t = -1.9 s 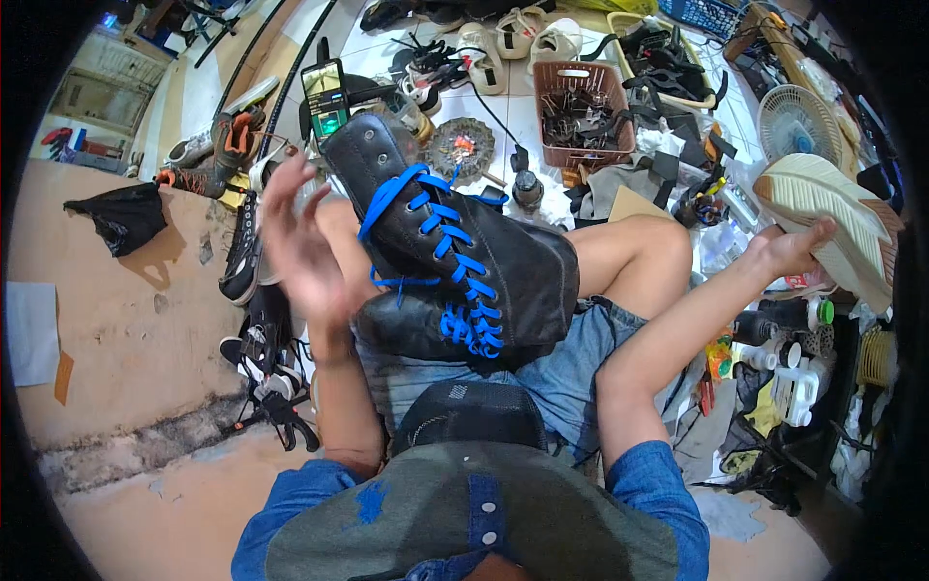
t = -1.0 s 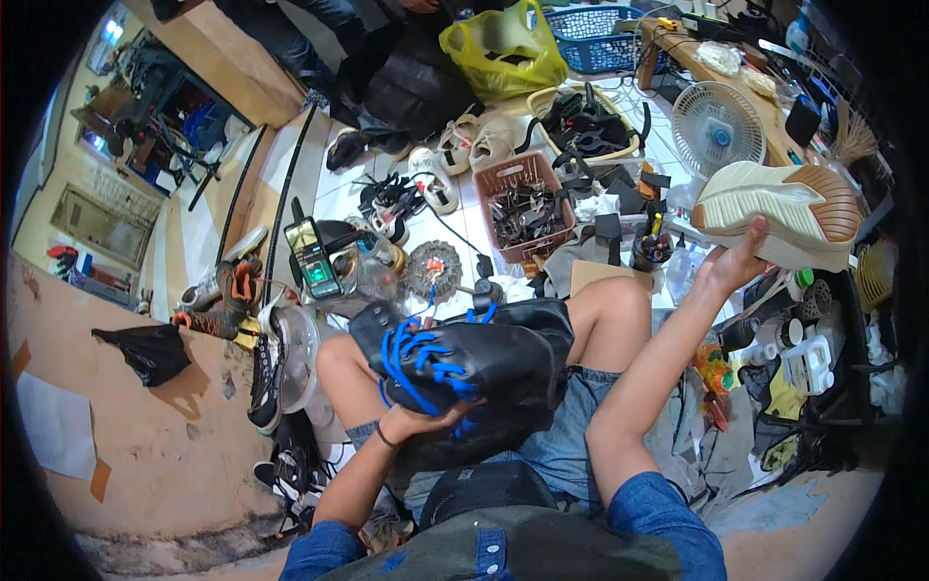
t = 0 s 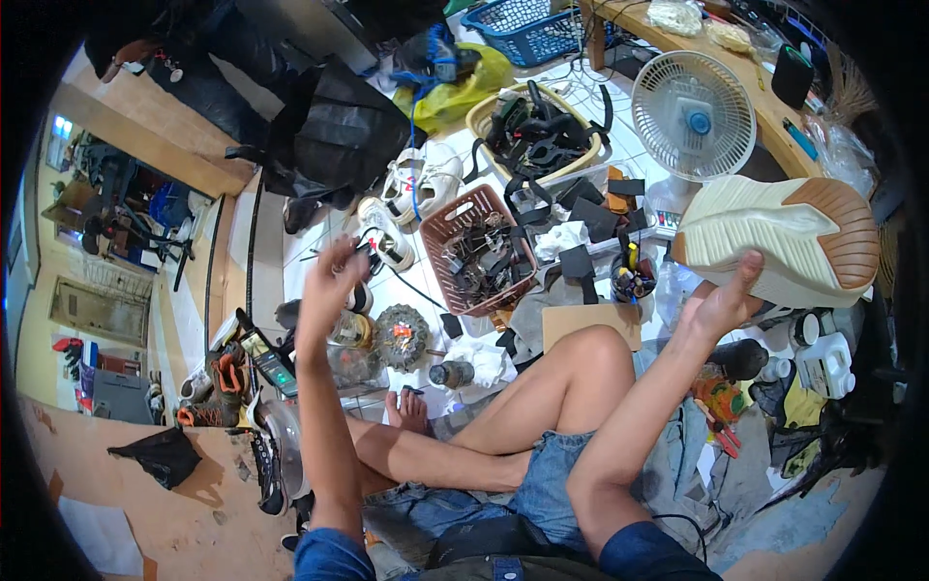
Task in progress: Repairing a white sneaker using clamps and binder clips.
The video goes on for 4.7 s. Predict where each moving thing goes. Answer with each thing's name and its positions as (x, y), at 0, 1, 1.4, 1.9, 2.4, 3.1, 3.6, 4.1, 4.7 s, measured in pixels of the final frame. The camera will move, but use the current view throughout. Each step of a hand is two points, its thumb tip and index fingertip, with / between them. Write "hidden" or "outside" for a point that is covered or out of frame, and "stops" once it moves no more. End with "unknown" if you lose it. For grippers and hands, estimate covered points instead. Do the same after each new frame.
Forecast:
white sneaker with tan-tipped sole: (777, 240) (771, 205) (767, 197) (750, 211) (750, 211) (739, 199) stops
left hand: (341, 259)/(331, 232) outside outside outside/(621, 570) outside outside outside stops
right hand: (744, 245)/(766, 235) (763, 236)/(763, 201) (761, 220)/(770, 203) (732, 235)/(740, 216) (729, 235)/(734, 212) (703, 228)/(723, 208) (692, 218)/(713, 204) (699, 225)/(716, 208) (700, 220)/(714, 204)

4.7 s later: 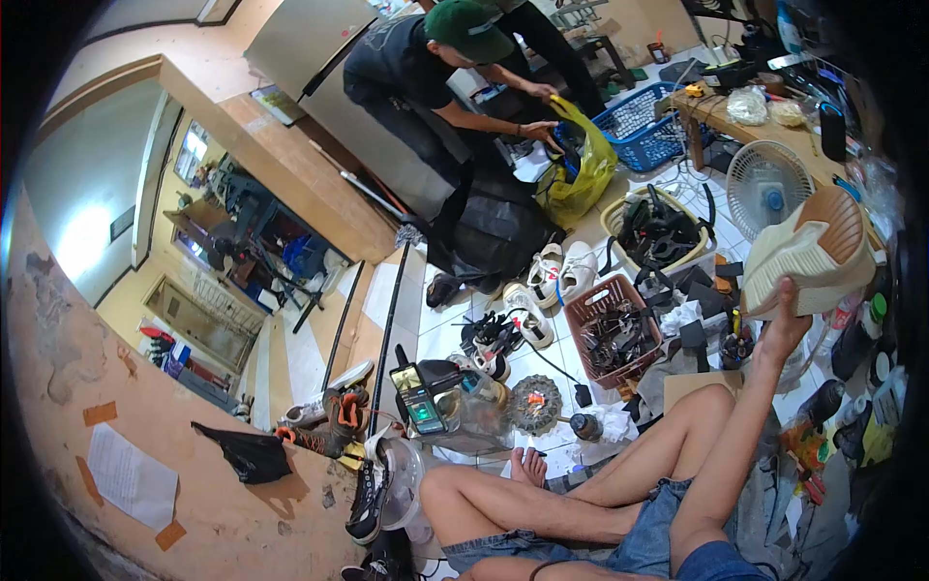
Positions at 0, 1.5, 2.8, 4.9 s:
white sneaker with tan-tipped sole: (809, 256) (801, 246) (811, 243) (575, 542)
left hand: outside outside (558, 527)/(567, 446) (571, 553)/(570, 516)
right hand: (783, 280)/(795, 269) (784, 268)/(803, 254) (785, 269)/(804, 256) (598, 525)/(589, 504)

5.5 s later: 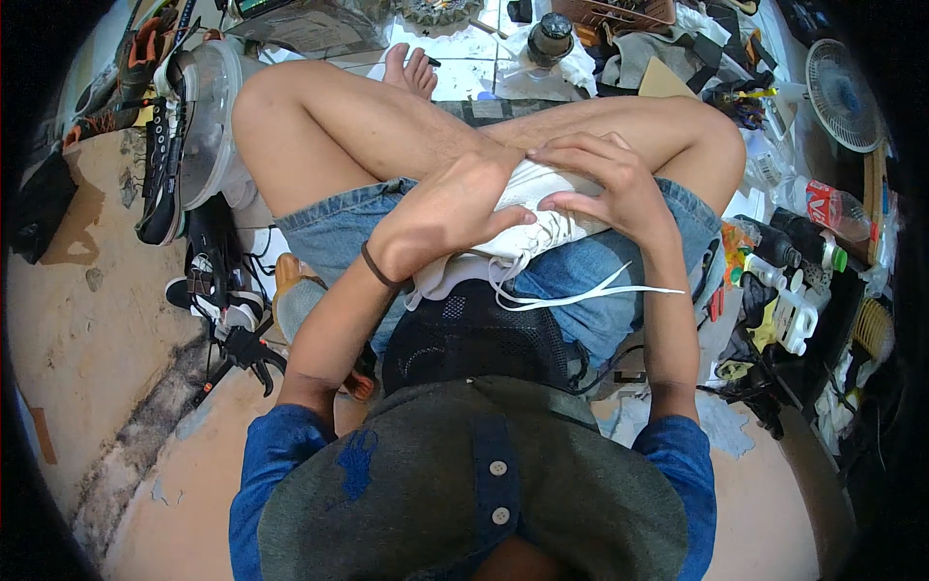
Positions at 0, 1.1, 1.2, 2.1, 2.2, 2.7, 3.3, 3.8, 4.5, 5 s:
left hand: (528, 211)/(518, 164) (528, 176)/(518, 160) (528, 175)/(519, 160) (508, 208)/(506, 173) (508, 202)/(507, 172) (522, 200)/(515, 181) (514, 215)/(516, 181) (506, 220)/(515, 182) (547, 203)/(531, 188) (543, 194)/(545, 176)
right hand: (550, 206)/(540, 156) (550, 193)/(539, 150) (550, 192)/(539, 149) (547, 195)/(539, 163) (545, 194)/(540, 163) (546, 197)/(539, 169) (545, 200)/(544, 180) (544, 201)/(544, 179) (571, 198)/(570, 171) (568, 206)/(571, 172)

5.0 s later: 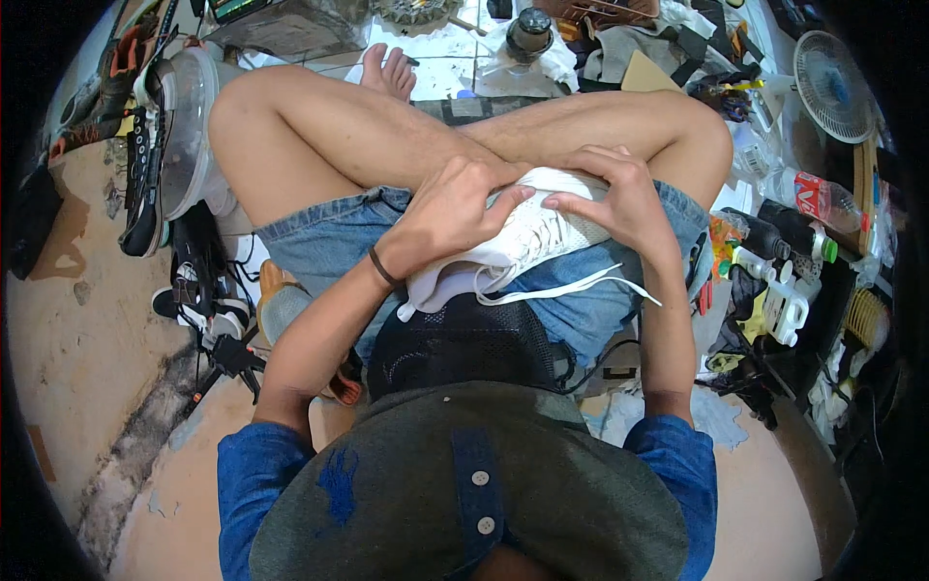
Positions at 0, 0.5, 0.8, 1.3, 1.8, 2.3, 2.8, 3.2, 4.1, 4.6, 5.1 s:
white sneaker with tan-tipped sole: (515, 237) (509, 244) (513, 234) (515, 232) (521, 222) (532, 223) (531, 224) (538, 217) (527, 225) (528, 228) (531, 218)
left hand: (523, 194)/(525, 175) (530, 208)/(529, 180) (528, 194)/(522, 182) (531, 191)/(529, 174) (525, 177)/(522, 164) (544, 181)/(526, 174) (543, 198)/(537, 168) (539, 191)/(536, 164) (536, 183)/(533, 165) (534, 187)/(531, 173) (541, 182)/(539, 166)
right hand: (548, 205)/(551, 171) (547, 205)/(549, 179) (549, 190)/(555, 169) (549, 183)/(550, 164) (552, 179)/(552, 153) (557, 178)/(559, 160) (560, 175)/(559, 163) stops

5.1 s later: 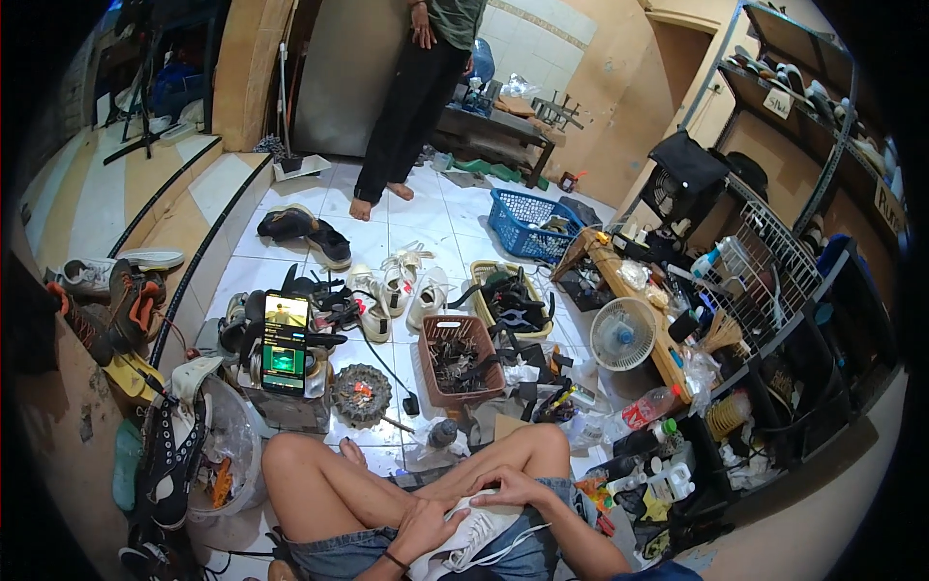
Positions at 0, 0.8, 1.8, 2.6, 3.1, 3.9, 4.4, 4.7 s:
white sneaker with tan-tipped sole: (467, 535) (462, 536) (459, 514) (462, 546) (448, 532) (455, 519) (435, 524) (399, 535)
left hand: (468, 512)/(461, 505) (466, 509)/(463, 498) (446, 492)/(440, 478) (471, 517)/(460, 490) (451, 488)/(446, 472) (436, 503)/(429, 472) (400, 488)/(386, 464) (371, 485)/(363, 474)
right hand: (474, 503)/(470, 497) (471, 500)/(469, 492) (538, 433)/(532, 453) (490, 513)/(480, 486) (465, 484)/(460, 466) (483, 506)/(485, 473) (437, 488)/(442, 447) (396, 476)/(393, 452)

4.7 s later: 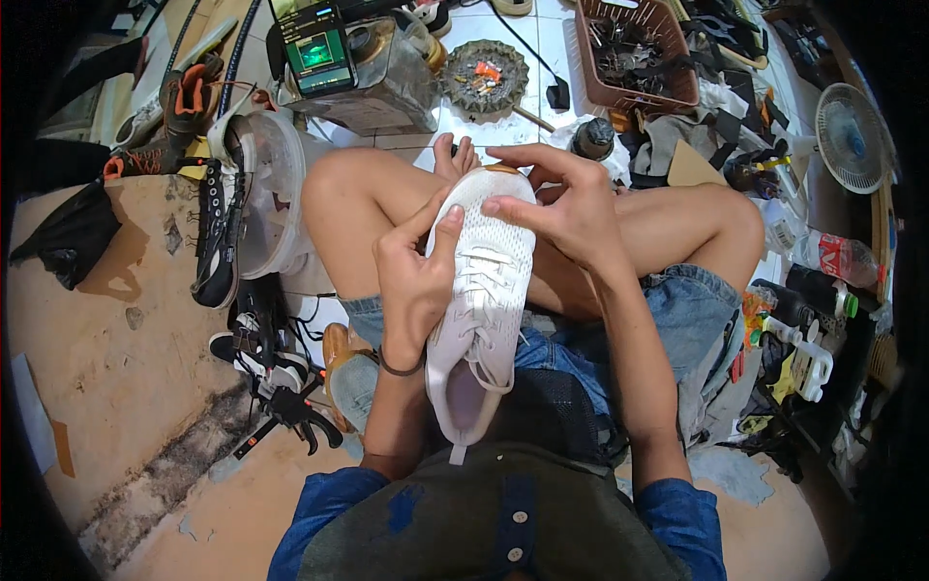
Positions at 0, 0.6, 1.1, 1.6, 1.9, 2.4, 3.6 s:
white sneaker with tan-tipped sole: (479, 298) (473, 283) (469, 289) (470, 290) (469, 290) (467, 298) (573, 355)
left hand: (455, 212)/(452, 192) (461, 212)/(452, 197) (495, 211)/(496, 170) (502, 193)/(504, 184) (494, 209)/(500, 186) (497, 200)/(497, 189) (574, 329)/(571, 301)
right hand: (494, 202)/(499, 160) (495, 186)/(496, 173) (497, 208)/(511, 155) (508, 220)/(519, 170) (508, 224)/(515, 177) (503, 224)/(507, 177) (602, 325)/(605, 296)

